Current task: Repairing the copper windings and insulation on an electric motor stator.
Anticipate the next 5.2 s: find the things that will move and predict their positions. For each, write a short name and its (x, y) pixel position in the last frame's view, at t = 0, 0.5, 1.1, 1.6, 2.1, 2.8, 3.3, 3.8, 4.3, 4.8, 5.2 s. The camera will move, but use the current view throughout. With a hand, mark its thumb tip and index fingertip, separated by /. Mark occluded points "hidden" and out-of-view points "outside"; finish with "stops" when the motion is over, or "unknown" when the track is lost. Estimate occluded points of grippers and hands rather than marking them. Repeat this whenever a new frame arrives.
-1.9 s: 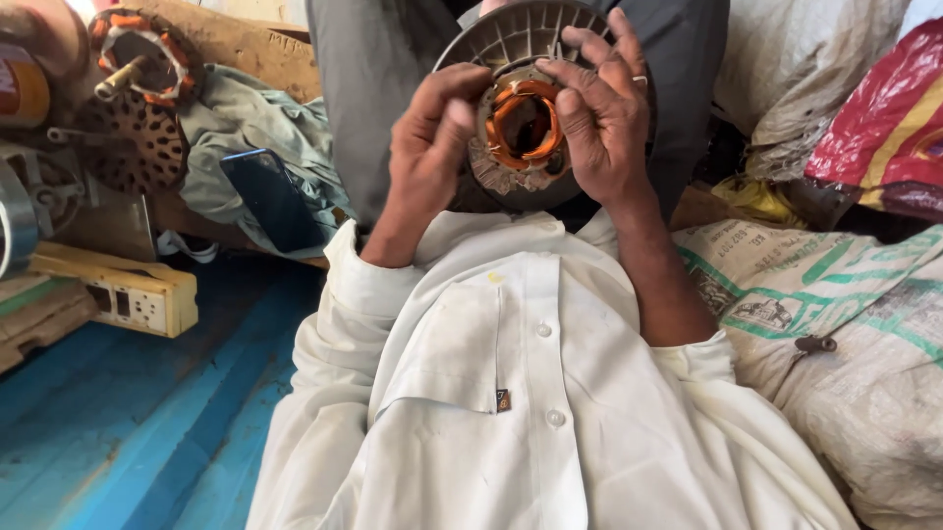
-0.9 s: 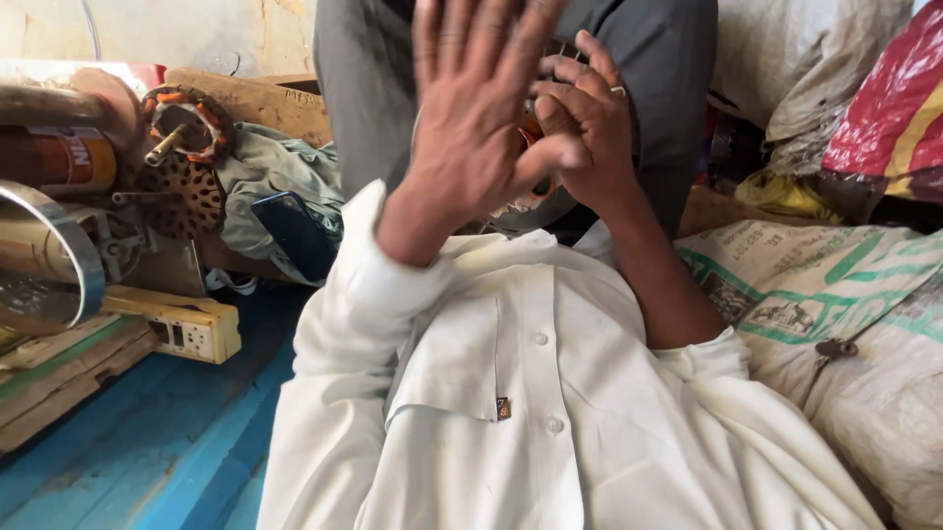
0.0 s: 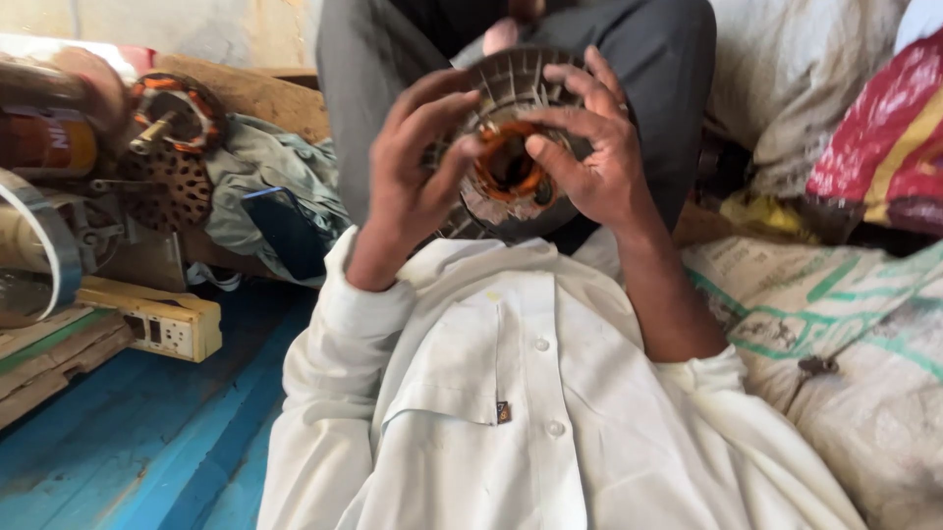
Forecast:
motor stator with copper windings: (508, 162) (508, 163) (499, 160) (497, 162) (498, 160) (495, 168) (491, 172) (488, 174) (486, 175) (477, 188) (475, 193)
dark ribbed plastic spool: (523, 141) (518, 140) (506, 137) (509, 143) (513, 142) (509, 157) (504, 164) (502, 166) (499, 167) (504, 181) (516, 167)
left hand: (491, 146)/(482, 114) (499, 206)/(501, 176) (495, 215)/(511, 193) (493, 209)/(506, 191) (474, 210)/(492, 190) (462, 228)/(489, 200) (463, 235)/(484, 201) (465, 239)/(481, 201) (463, 243)/(478, 201) (447, 187)/(408, 123) (468, 151)/(470, 115)
right hand: (528, 150)/(527, 122) (519, 152)/(525, 119) (516, 175)/(518, 123) (516, 191)/(514, 126) (512, 187)/(513, 122) (501, 208)/(507, 121) (500, 215)/(503, 127) (501, 218)/(501, 127) (499, 214)/(500, 119) (541, 159)/(561, 66) (571, 63)/(554, 52)

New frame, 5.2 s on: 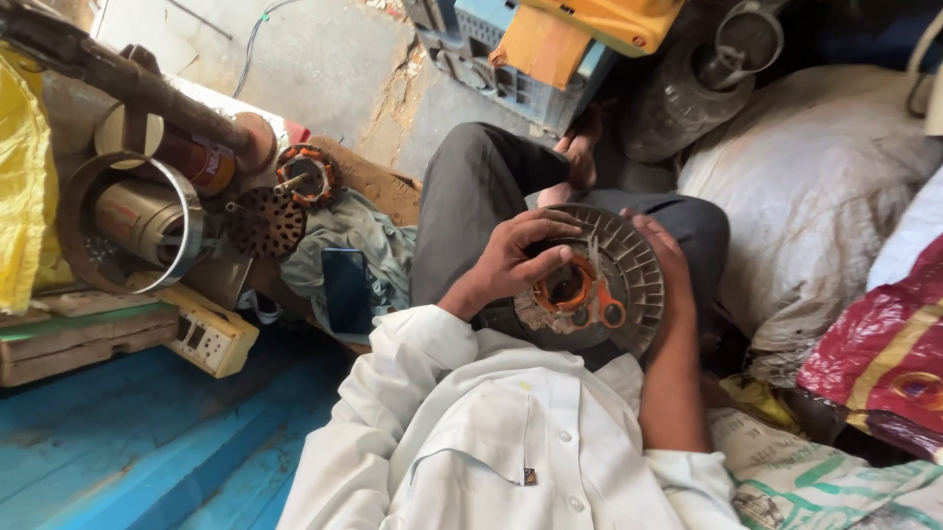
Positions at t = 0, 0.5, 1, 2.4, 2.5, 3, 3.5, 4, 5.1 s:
left hand: (569, 253)/(576, 231) (571, 259)/(580, 237) (569, 254)/(575, 233) (573, 251)/(577, 226) (573, 251)/(578, 226) (571, 252)/(577, 227) (556, 245)/(576, 228) (530, 233)/(571, 229) (582, 273)/(602, 267)
right hand: (641, 223)/(628, 212) (617, 226)/(606, 220) (606, 226)/(590, 215) (594, 212)/(587, 201) (590, 204)/(583, 194) (604, 214)/(597, 205) (633, 238)/(624, 229) (642, 239)/(633, 231) (642, 236)/(633, 233)

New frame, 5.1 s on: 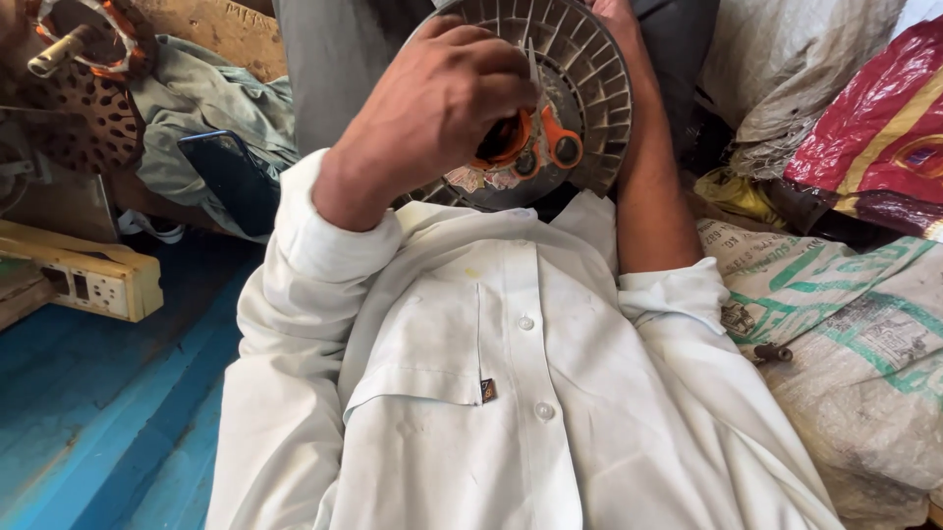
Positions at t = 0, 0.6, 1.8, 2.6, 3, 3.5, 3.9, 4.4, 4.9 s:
motor stator with copper windings: (494, 132) (509, 144) hidden hidden (492, 159) (490, 152) (493, 152) (496, 157) (496, 161)
dark ribbed plastic spool: (516, 100) (532, 117) (514, 131) (518, 128) (522, 125) stops
left hand: (505, 117)/(532, 101) (514, 120)/(524, 82) (555, 215)/(567, 97) (597, 192)/(598, 21) (478, 104)/(486, 68) (473, 98)/(486, 60) (484, 108)/(492, 61) (489, 113)/(496, 66) (490, 117)/(497, 70)

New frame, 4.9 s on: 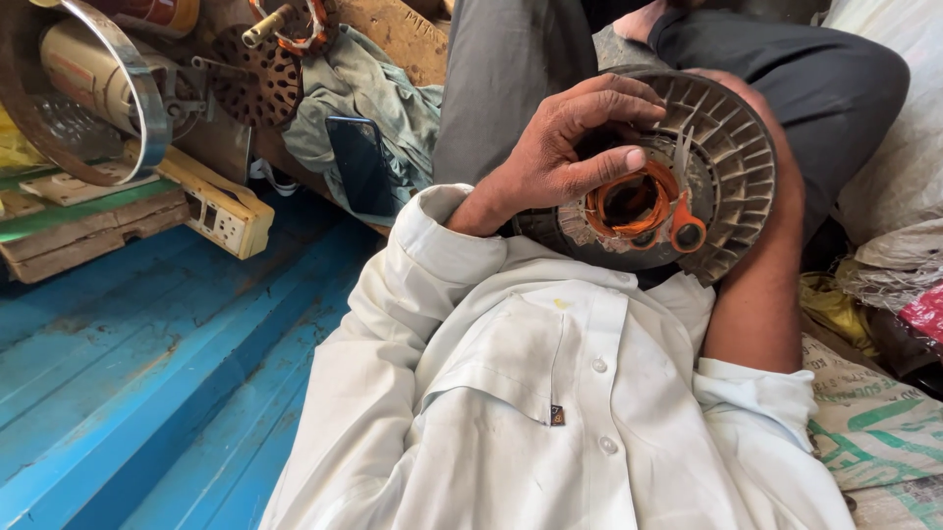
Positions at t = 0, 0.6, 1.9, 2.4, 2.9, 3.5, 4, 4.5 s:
left hand: (639, 158)/(659, 117) (635, 152)/(655, 113) (619, 136)/(659, 107) (602, 133)/(657, 105) (587, 131)/(650, 110) (580, 128)/(646, 108) stops
right hand: (693, 97)/(682, 90) (681, 105)/(670, 101) (691, 130)/(684, 119) (688, 102)/(684, 89) (691, 99)/(682, 85) (697, 90)/(683, 83) stops

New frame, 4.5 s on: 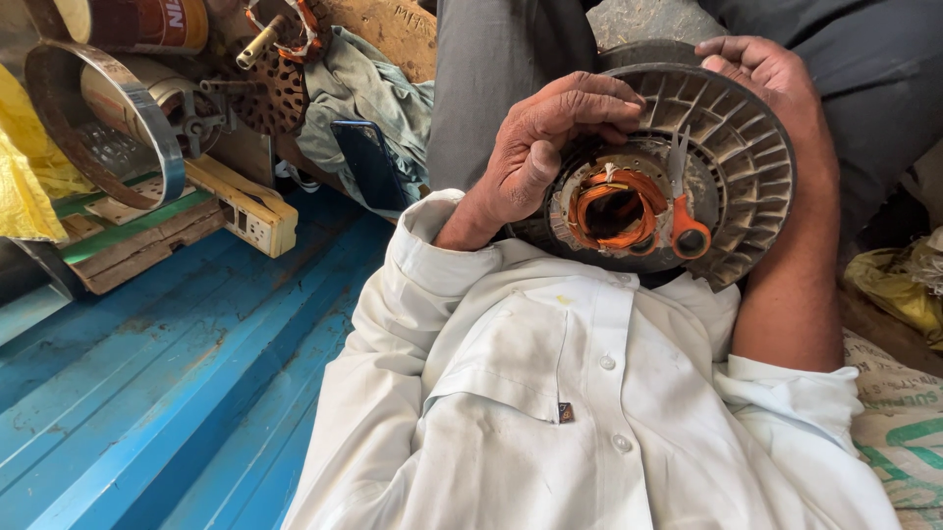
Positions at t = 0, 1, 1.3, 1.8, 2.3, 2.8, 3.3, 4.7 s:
motor stator with copper windings: (614, 211) (609, 214) (610, 215) (618, 214) (616, 206) (613, 206) (609, 211) (609, 230)
left hand: (537, 160)/(628, 113) (547, 162)/(627, 117) (605, 187)/(631, 125) (613, 185)/(634, 125) (568, 171)/(633, 126) (559, 170)/(633, 128) (556, 178)/(633, 131) (566, 178)/(634, 142)
right hand: (716, 62)/(702, 51) (720, 59)/(706, 45) (722, 65)/(706, 49) (720, 61)/(707, 57) (718, 67)/(702, 61) (720, 63)/(704, 55) (723, 64)/(708, 61) (706, 70)/(685, 73)

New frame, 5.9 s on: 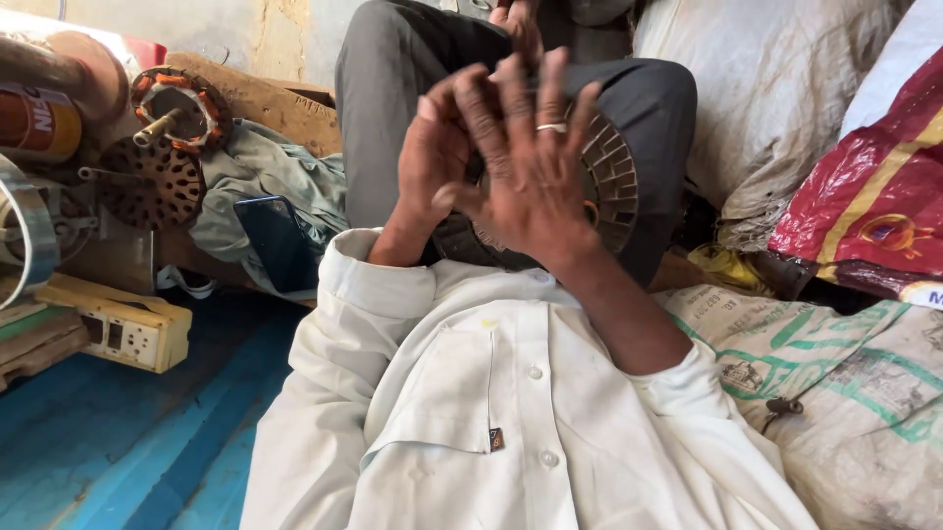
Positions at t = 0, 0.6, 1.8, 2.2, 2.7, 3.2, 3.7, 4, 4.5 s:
motor stator with copper windings: hidden (521, 179) hidden (532, 177) (538, 185) (535, 192) (531, 194) (527, 194) (513, 198)
dark ribbed plastic spool: (545, 184) (537, 160) (554, 175) (541, 145) (549, 158) (546, 171) (535, 174) (543, 175) (530, 180)
left hand: (425, 102)/(482, 68) (513, 188)/(498, 157) (454, 137)/(461, 86) (503, 163)/(506, 122) (527, 172)/(528, 145) (531, 168)/(532, 150) (537, 173)/(551, 153) (530, 169)/(537, 142) (507, 171)/(521, 149)
right hand: (443, 195)/(471, 77) (536, 161)/(537, 141) (462, 164)/(458, 114) (578, 162)/(589, 130) (556, 178)/(556, 148) (550, 172)/(548, 153) (641, 157)/(647, 143) (633, 161)/(646, 139) (609, 178)/(613, 169)

